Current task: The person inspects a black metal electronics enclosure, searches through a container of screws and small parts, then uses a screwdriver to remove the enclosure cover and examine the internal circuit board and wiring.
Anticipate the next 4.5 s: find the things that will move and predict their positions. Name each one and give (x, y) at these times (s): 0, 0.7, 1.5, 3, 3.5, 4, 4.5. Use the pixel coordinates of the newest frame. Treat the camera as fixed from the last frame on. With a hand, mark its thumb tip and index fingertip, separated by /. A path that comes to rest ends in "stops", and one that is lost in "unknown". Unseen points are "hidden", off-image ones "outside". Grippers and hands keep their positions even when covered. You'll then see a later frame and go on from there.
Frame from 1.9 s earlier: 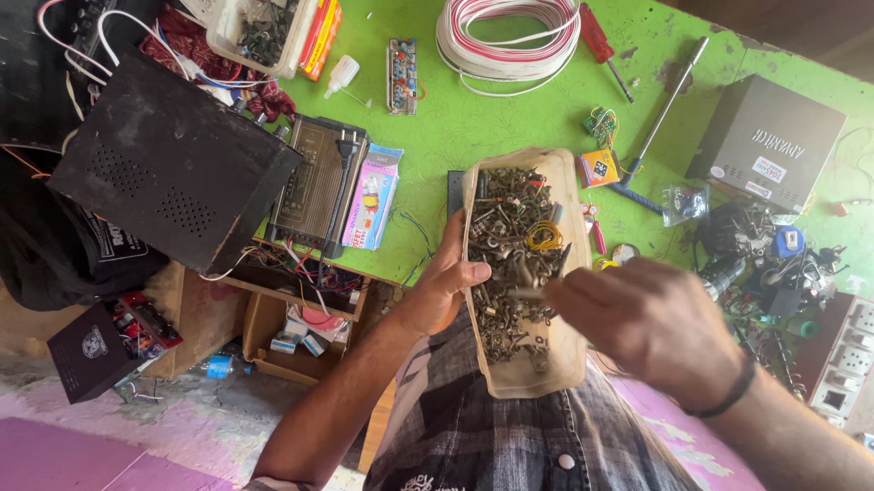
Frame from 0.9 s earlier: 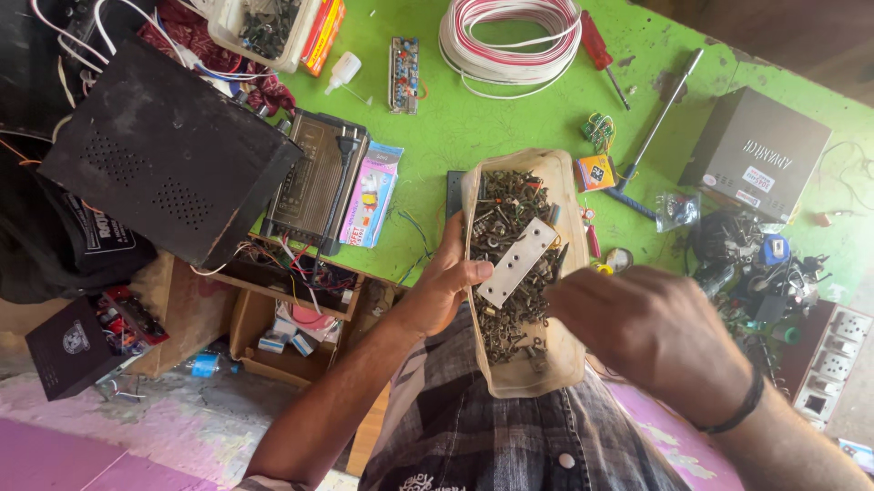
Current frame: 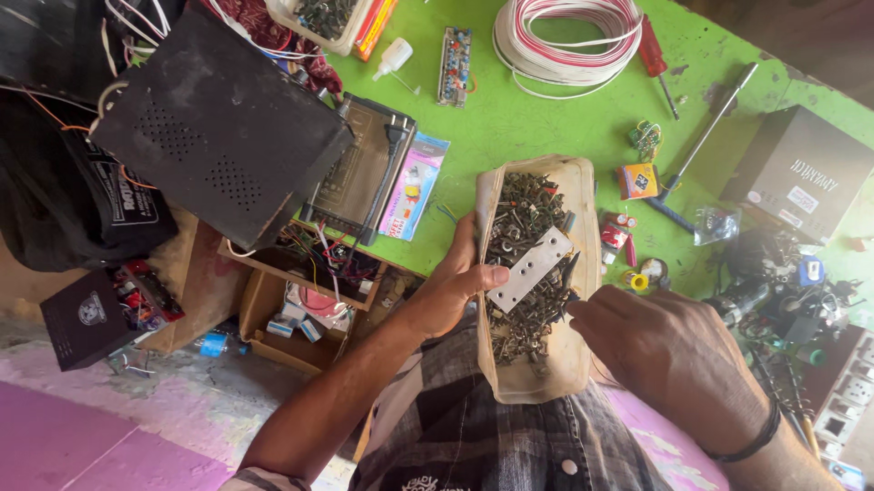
translucent plastic tub of screws: (537, 278) (471, 246) (477, 209) (473, 216) (475, 220) (477, 215) (482, 212)
small silver plate with holes: (529, 269) (464, 240) (485, 188) (489, 177) (493, 180) (494, 174) (497, 174)
left hand: (499, 273)/(495, 206) (426, 252)/(427, 186) (433, 220)/(433, 152) (437, 224)/(430, 147) (439, 228)/(434, 158) stops
right hand: (590, 341)/(573, 309) (474, 325)/(440, 289) (511, 293)/(482, 273) (497, 270)/(497, 264) (545, 259)/(529, 260) (552, 253)/(535, 251) (515, 271)/(520, 256)

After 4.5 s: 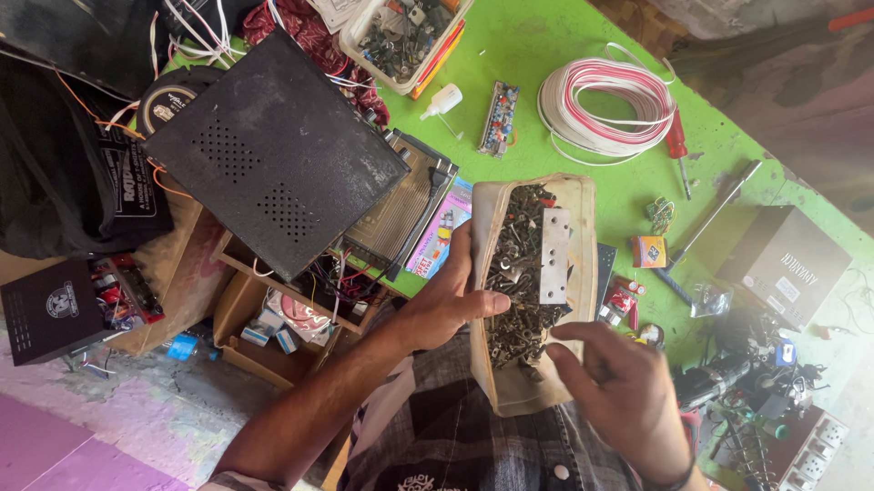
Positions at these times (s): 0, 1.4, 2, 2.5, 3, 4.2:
translucent plastic tub of screws: (534, 289) (528, 281) (518, 277) (516, 280) (515, 281) (496, 276)
small silver plate with holes: (554, 255) (549, 252) (539, 248) (537, 251) (536, 250) (517, 243)
left hand: (501, 304)/(485, 218) (503, 292)/(485, 216) (488, 289)/(476, 216) (486, 290)/(476, 218) (485, 292)/(473, 219) (478, 279)/(477, 215)
right hand: (561, 352)/(564, 335) (497, 334)/(505, 323) (525, 350)/(524, 336) (506, 364)/(504, 350) (498, 376)/(503, 360) (557, 356)/(544, 318)

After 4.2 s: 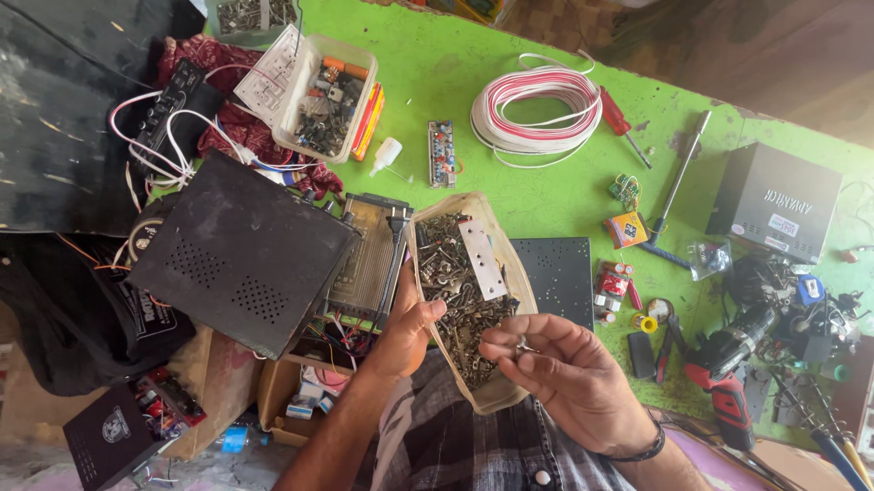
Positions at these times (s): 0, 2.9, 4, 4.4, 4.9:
translucent plastic tub of screws: (471, 296) (506, 188) (523, 179) stops
small silver plate with holes: (482, 259) (477, 168) (497, 159) stops
black metal enclosure with drilled holes: (552, 282) (552, 282) (543, 288) (542, 289) (601, 311)
left hand: (441, 307)/(434, 245) (491, 185)/(493, 161) (487, 246)/(488, 250) (488, 253)/(496, 256) (509, 264)/(493, 266)
right hand: (531, 360)/(510, 327) outside (674, 246)/(670, 241) (595, 261)/(584, 274) (656, 270)/(618, 268)

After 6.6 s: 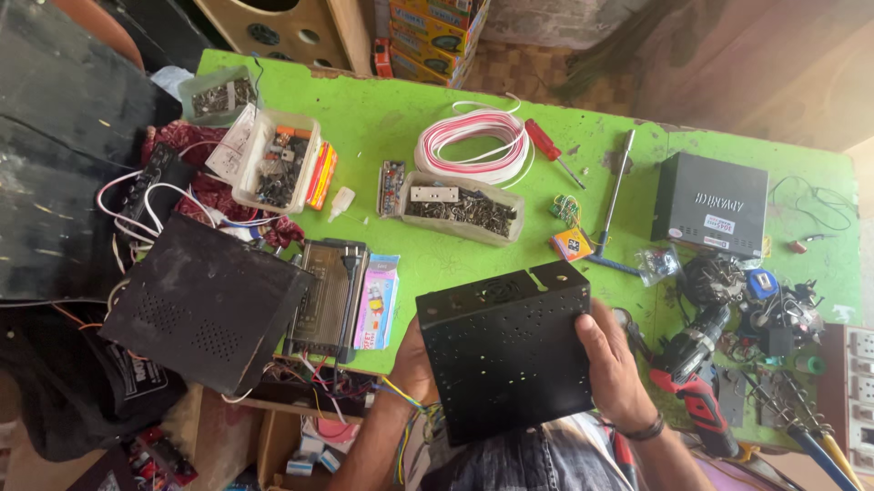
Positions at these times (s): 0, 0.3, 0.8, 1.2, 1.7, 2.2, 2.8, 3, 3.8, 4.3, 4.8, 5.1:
black metal enclosure with drilled holes: (507, 355) (500, 355) (517, 366) (519, 365) (523, 371) (527, 368) (521, 362) (519, 363) stops
left hand: (459, 343)/(466, 303) (430, 328)/(447, 301) (452, 343)/(462, 298) (460, 335)/(449, 307) (447, 345)/(452, 318) (455, 338)/(457, 298) (464, 344)/(463, 296) (460, 346)/(462, 297) (460, 351)/(466, 308) (458, 349)/(463, 305) (458, 344)/(461, 307) (459, 342)/(459, 304)
right hand: (587, 318)/(569, 305) (580, 308)/(543, 301) (602, 314)/(560, 306) (573, 314)/(552, 310) (571, 328)/(554, 321) (566, 326)/(554, 324) (570, 320)/(563, 321) (572, 316)/(561, 317) (576, 316)/(562, 314) (567, 322)/(552, 318) stops

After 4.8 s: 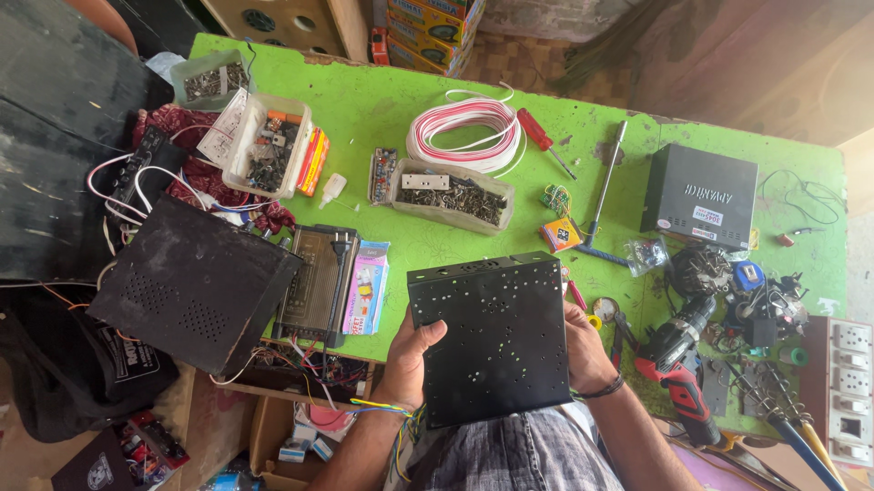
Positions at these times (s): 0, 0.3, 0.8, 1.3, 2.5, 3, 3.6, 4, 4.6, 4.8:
left hand: (439, 326)/(444, 291) (440, 324)/(443, 289) (443, 326)/(447, 283) (445, 325)/(445, 284) (446, 323)/(438, 286) (445, 317)/(432, 283) (447, 311)/(433, 272) (448, 310)/(430, 271) (442, 315)/(430, 279) (441, 316)/(428, 278)
right hand: (542, 312)/(529, 308) (546, 311)/(533, 304) (545, 313)/(537, 307) (549, 307)/(540, 300) (549, 306)/(539, 289) (548, 308)/(538, 292) (552, 307)/(545, 284) (548, 308)/(541, 296) stops

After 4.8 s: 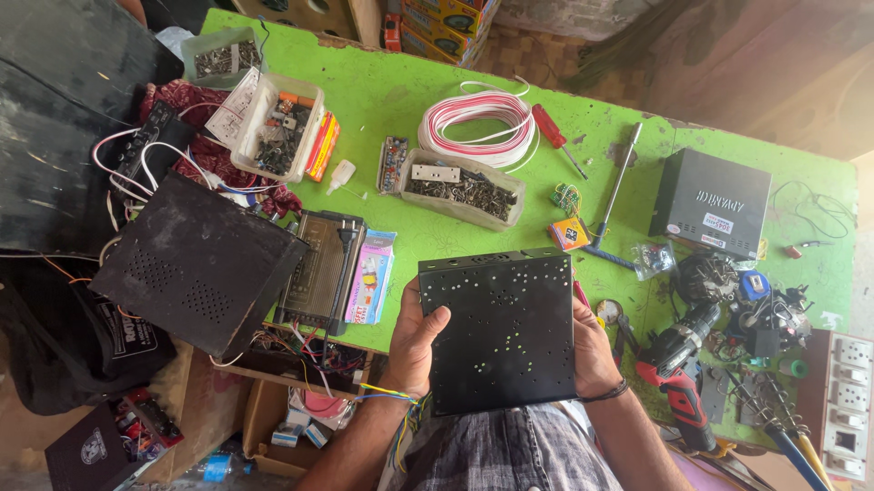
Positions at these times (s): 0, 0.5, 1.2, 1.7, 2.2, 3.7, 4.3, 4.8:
right hand: (553, 310)/(545, 297) (548, 316)/(542, 299) (549, 315)/(543, 299) (555, 308)/(545, 295) (576, 294)/(566, 281) (562, 285)/(560, 273) (556, 271)/(555, 262) (551, 276)/(550, 265)

